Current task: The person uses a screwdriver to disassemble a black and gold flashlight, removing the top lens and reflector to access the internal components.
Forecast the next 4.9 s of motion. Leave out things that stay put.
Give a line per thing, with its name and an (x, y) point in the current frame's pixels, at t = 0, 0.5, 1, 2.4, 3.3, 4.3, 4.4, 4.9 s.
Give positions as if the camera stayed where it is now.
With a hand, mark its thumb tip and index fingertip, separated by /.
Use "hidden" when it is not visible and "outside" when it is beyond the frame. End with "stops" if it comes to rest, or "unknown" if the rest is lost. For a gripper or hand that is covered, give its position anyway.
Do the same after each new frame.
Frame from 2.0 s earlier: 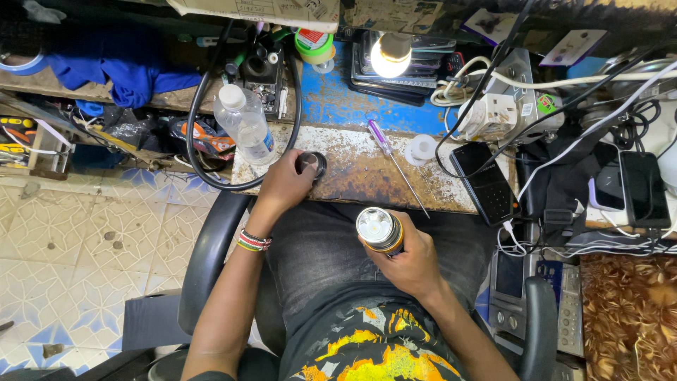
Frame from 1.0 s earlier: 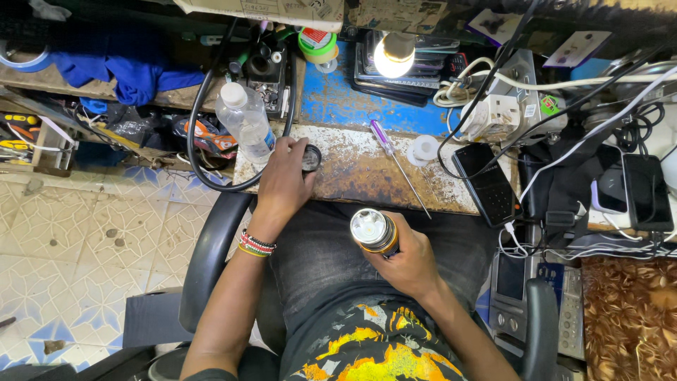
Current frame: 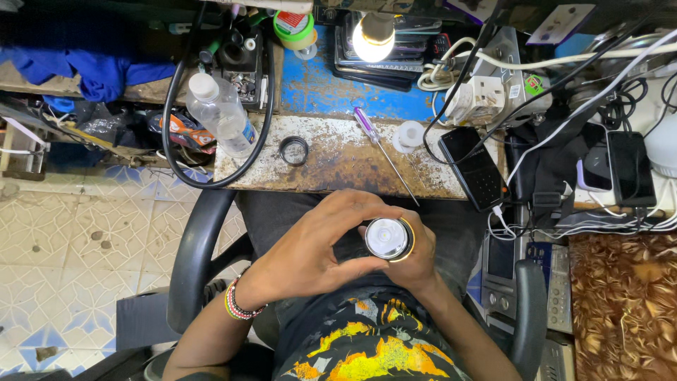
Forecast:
black flashlight body: (397, 242) (400, 241) (398, 238) (399, 236) (382, 230) (367, 219) (367, 220) (370, 229)
silver cone reflector: (386, 237) (375, 236) (371, 235) (379, 247) (362, 205) (340, 174) (340, 177) (341, 195)
gold trim ring: (395, 241) (395, 240) (395, 238) (392, 235) (381, 229) (363, 202) (364, 205) (370, 205)
left hand: (386, 269)/(400, 213) (379, 264)/(387, 213) (370, 257)/(386, 211) (372, 269)/(396, 223) (362, 228)/(375, 184) (352, 190)/(341, 153) (359, 191)/(343, 155) (376, 211)/(356, 172)
right hand: (363, 236)/(389, 215) (367, 242)/(389, 212) (366, 239)/(387, 211) (369, 238)/(383, 215) (358, 245)/(368, 208) (346, 255)/(348, 220) (352, 246)/(357, 218) (364, 242)/(351, 224)

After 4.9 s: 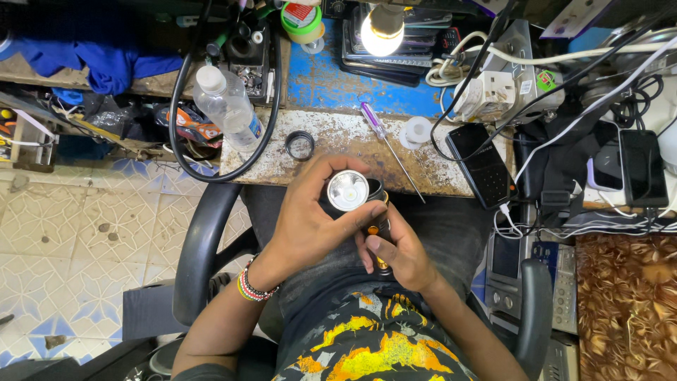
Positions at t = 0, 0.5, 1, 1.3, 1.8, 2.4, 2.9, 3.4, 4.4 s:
black flashlight body: (376, 224) (397, 231) (400, 240) hidden hidden hidden hidden hidden hidden
silver cone reflector: (347, 189) (374, 241) (371, 238) (371, 238) (374, 248) (374, 250) (380, 247) (379, 246) (371, 244)
left hand: (382, 207)/(363, 166) (411, 242)/(411, 213) (414, 252)/(401, 220) (413, 257)/(401, 224) (410, 246)/(403, 228) (407, 242)/(402, 225) (416, 269)/(398, 213) (432, 269)/(406, 249) (424, 255)/(396, 245)
right hand: (369, 238)/(356, 219) (381, 258)/(366, 221) (384, 250)/(374, 223) (407, 246)/(399, 227) (406, 248)/(400, 234) (407, 249)/(404, 241) (383, 264)/(385, 257) (395, 264)/(385, 261) (376, 275)/(367, 249)

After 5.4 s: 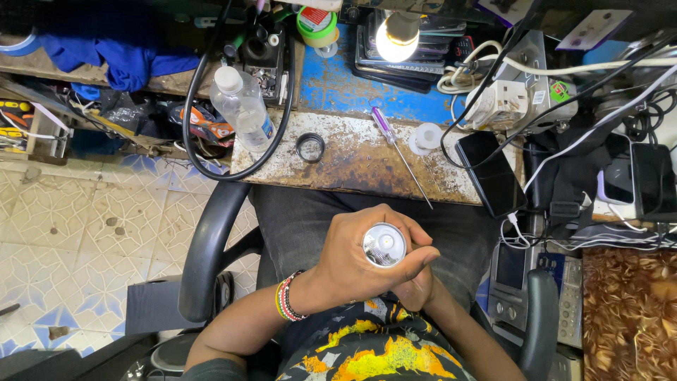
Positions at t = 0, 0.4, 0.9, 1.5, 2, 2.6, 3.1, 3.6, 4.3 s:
black flashlight body: hidden hidden hidden hidden hidden hidden hidden (416, 284) (438, 298)
silver cone reflector: (384, 244) (383, 244) (382, 242) (382, 241) (383, 242) (388, 253) (378, 248) (374, 265) (392, 281)
gold trim ring: hidden hidden hidden hidden hidden hidden hidden (420, 269) (442, 280)
left hand: (433, 252)/(412, 250) (431, 250)/(418, 243) (429, 249)/(411, 246) (431, 249)/(413, 246) (431, 248)/(413, 247) (434, 249)/(412, 251) (427, 266)/(408, 255) (385, 304)/(396, 262) (402, 316)/(414, 271)
right hand: (412, 254)/(407, 231) (413, 258)/(409, 231) (413, 260)/(411, 230) (411, 265)/(412, 231) (412, 267)/(417, 230) (405, 268)/(416, 230) (377, 287)/(399, 231) (393, 296)/(414, 247) (420, 276)/(426, 251)

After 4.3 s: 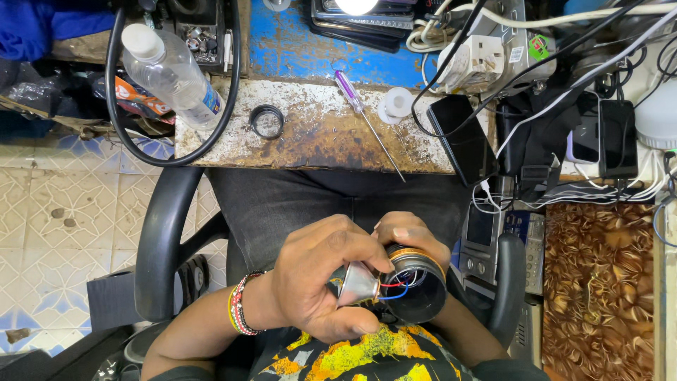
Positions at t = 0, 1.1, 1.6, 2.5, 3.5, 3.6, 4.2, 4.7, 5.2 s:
black flashlight body: (413, 286) (411, 290) (419, 274) (352, 189) (365, 257) (367, 260) (367, 259) (369, 278) (360, 258)
silver cone reflector: (358, 284) (356, 286) (365, 276) (330, 117) (373, 193) (372, 194) (370, 197) (361, 235) (354, 204)
gold trim ring: (416, 265) (414, 269) (413, 260) (349, 160) (374, 235) (374, 238) (375, 244) (369, 284) (362, 257)
left hand: (369, 331)/(383, 265) (364, 324)/(383, 268) (392, 325)/(387, 231) (329, 153)/(355, 155) (375, 212)/(382, 209) (375, 215)/(382, 211) (370, 226)/(384, 207) (368, 277)/(385, 247) (357, 239)/(375, 218)
right hand: (392, 262)/(397, 234) (371, 295)/(393, 243) (386, 299)/(402, 232) (348, 239)/(371, 178) (373, 252)/(383, 238) (376, 251)/(385, 240) (380, 257)/(387, 244) (380, 302)/(381, 286) (376, 261)/(362, 235)

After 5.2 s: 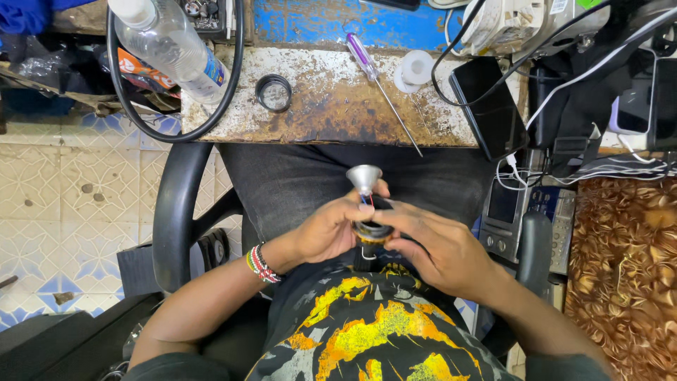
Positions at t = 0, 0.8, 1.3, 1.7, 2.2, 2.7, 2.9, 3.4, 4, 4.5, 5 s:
black flashlight body: (370, 235) (382, 203) (393, 215) (389, 224) (382, 206) (386, 204) (381, 214) (375, 185) (372, 195) (377, 208) (362, 199)
silver cone reflector: (364, 178) (350, 145) (358, 150) (369, 163) (374, 150) (363, 149) (337, 169) (336, 143) (348, 143) (327, 158) (326, 148)
gold trim ring: (372, 234) (381, 186) (392, 205) (385, 223) (381, 210) (386, 208) (377, 215) (373, 178) (371, 197) (370, 202) (337, 122)
left hand: (368, 215)/(388, 194) (361, 165)/(388, 154) (389, 222)/(409, 172) (420, 254)/(420, 223) (418, 229)/(417, 204) (417, 238)/(422, 193) (407, 246)/(419, 209) (412, 191)/(401, 162) (407, 221)/(405, 192) (393, 239)/(419, 176) (356, 137)/(355, 126)
right hand: (386, 239)/(371, 211) (378, 240)/(384, 194) (373, 261)/(377, 256) (370, 275)/(367, 272) (348, 236)/(361, 233) (363, 235)/(364, 225) (365, 266)/(362, 262) (375, 201)/(390, 219) (351, 212)/(363, 223) (356, 252)/(365, 241) (360, 215)/(369, 203)

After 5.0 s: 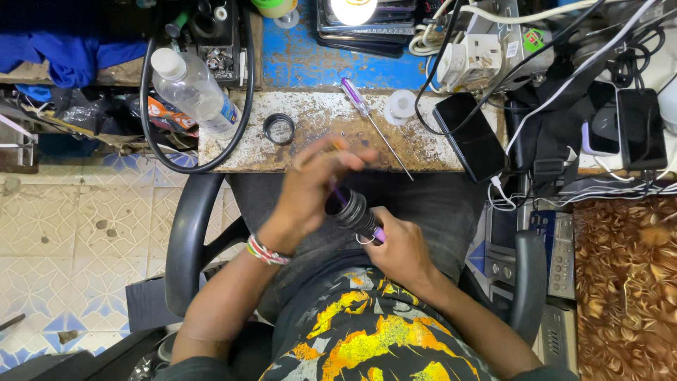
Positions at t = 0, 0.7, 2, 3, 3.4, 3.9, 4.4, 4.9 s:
black flashlight body: (362, 219) (367, 193) (417, 183) (451, 198) (460, 207) (465, 211) (469, 215) (472, 217)
silver cone reflector: (327, 171) (326, 160) (379, 183) (397, 209) (403, 221) (405, 226) (404, 236) (405, 238)
gold trim ring: (334, 147) hidden (276, 124) (282, 125) stops
left hand: (352, 160)/(351, 152) (328, 131)/(338, 134) (313, 131)/(276, 104) (384, 213)/(391, 212) (389, 225)/(399, 224) (391, 232)/(400, 231) (396, 250)/(406, 240) (398, 252)/(409, 243)
right hand: (360, 234)/(368, 223) (352, 211)/(358, 204) (374, 197)/(381, 192) (415, 218)/(400, 215) (418, 236)/(407, 230) (419, 241)/(409, 239) (419, 252)/(409, 255) (420, 254)/(410, 257)

